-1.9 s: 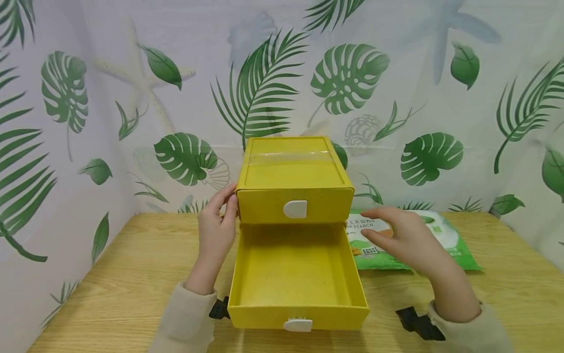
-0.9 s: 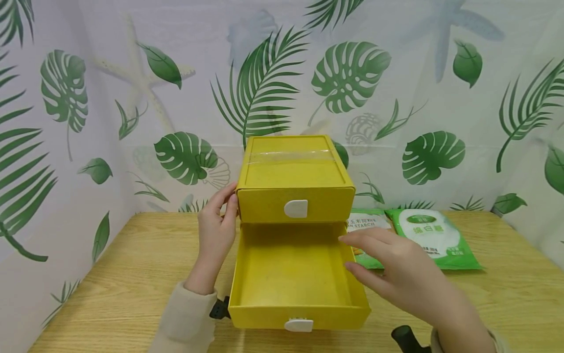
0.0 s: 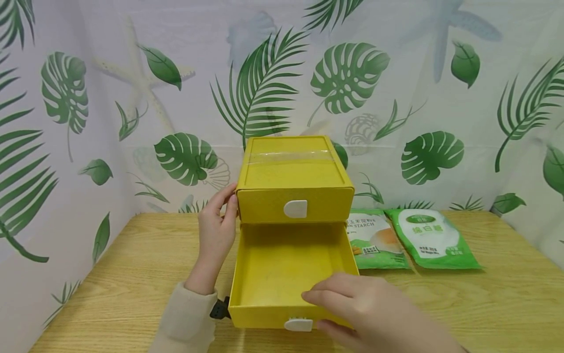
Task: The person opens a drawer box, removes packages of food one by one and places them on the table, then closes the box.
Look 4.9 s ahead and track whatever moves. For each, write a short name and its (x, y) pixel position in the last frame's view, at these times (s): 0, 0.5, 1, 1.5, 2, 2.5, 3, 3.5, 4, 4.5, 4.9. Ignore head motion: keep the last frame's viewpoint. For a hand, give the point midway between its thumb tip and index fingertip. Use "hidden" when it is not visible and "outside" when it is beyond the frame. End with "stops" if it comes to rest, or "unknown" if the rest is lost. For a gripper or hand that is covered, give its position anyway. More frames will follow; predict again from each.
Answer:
yellow drawer with white tab handle: (297, 282) (297, 282) (296, 281) (297, 281) (296, 280) (296, 277) (296, 272) (295, 267) (294, 264) (294, 262) (293, 259)
right hand: (312, 303) (295, 333) (296, 330) (294, 325) (295, 320) (295, 314) (293, 303) (292, 291) (295, 284) (295, 280) (295, 277)

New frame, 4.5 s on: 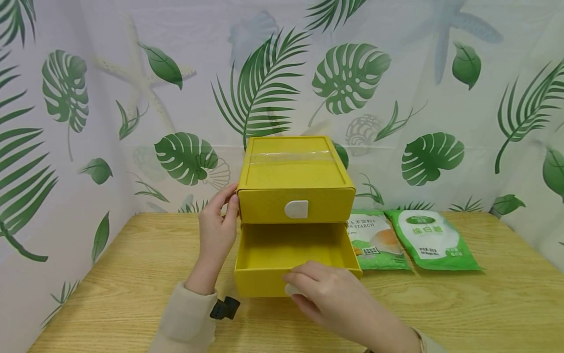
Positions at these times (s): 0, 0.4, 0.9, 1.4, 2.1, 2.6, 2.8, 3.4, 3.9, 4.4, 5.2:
yellow drawer with white tab handle: (294, 262) (294, 260) (294, 257) (295, 254) (294, 251) (294, 250) (294, 249) (291, 246) (291, 244) stops
right hand: (296, 280) (295, 278) (294, 276) (295, 272) (296, 267) (297, 265) (297, 264) (300, 260) (301, 257) stops

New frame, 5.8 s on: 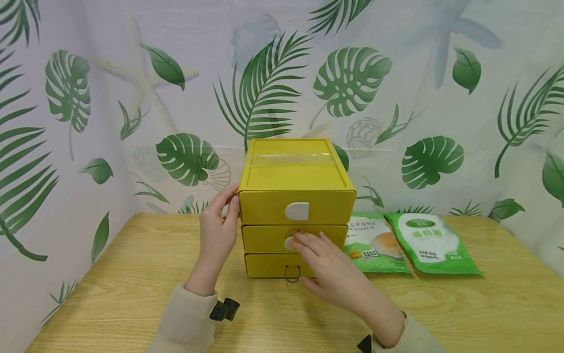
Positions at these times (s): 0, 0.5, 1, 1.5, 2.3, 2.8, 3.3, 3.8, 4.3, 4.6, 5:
yellow drawer with black loop handle: (293, 266) (293, 266) (293, 266) (293, 266) (289, 265) (289, 269) (290, 272) (290, 275) (290, 277) (290, 278) (291, 282)
right hand: (302, 253) (299, 245) (299, 266) (304, 282) (303, 279) (303, 283) (300, 289) (301, 295) (303, 299) (304, 301) (306, 304)

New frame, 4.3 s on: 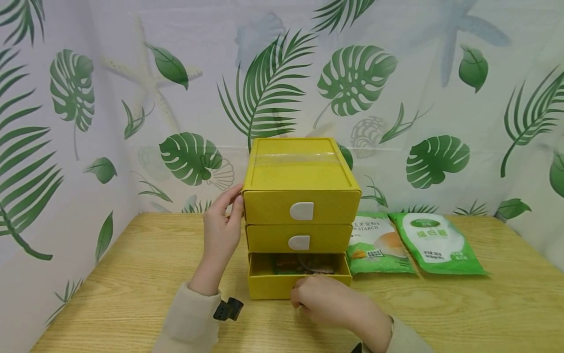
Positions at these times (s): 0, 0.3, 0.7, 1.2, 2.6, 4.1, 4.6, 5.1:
yellow drawer with black loop handle: (295, 277) (296, 279) (297, 282) (302, 290) (304, 299) hidden hidden (305, 309)
right hand: (307, 299) (308, 301) (310, 305) (315, 315) (312, 344) unknown

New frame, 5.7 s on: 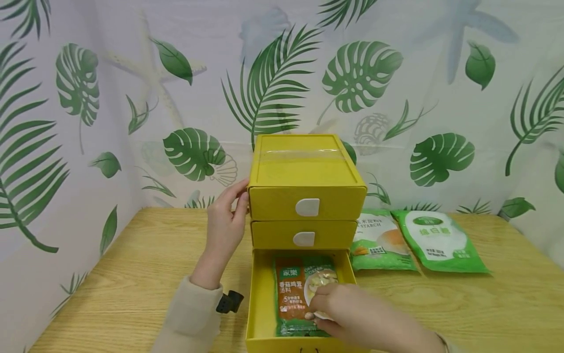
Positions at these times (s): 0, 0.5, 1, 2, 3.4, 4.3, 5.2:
green and orange soup mix packet: (309, 294) (309, 294) (303, 295) (283, 290) (282, 288) (285, 287) (294, 281)
right hand: (321, 312) (333, 303) (328, 315) (318, 307) (321, 260) (315, 267) (329, 261)

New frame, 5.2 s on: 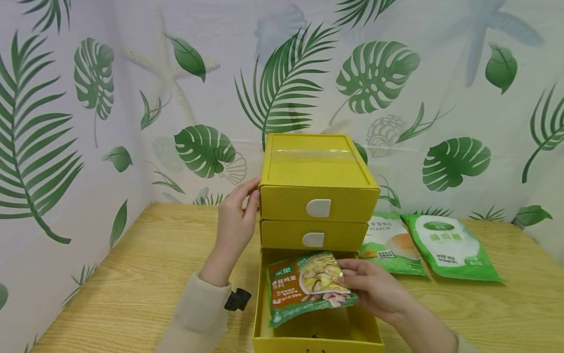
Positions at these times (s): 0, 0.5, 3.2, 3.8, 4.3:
green and orange soup mix packet: (309, 287) (325, 291) hidden hidden (415, 320)
right hand: (338, 263) (354, 265) unknown

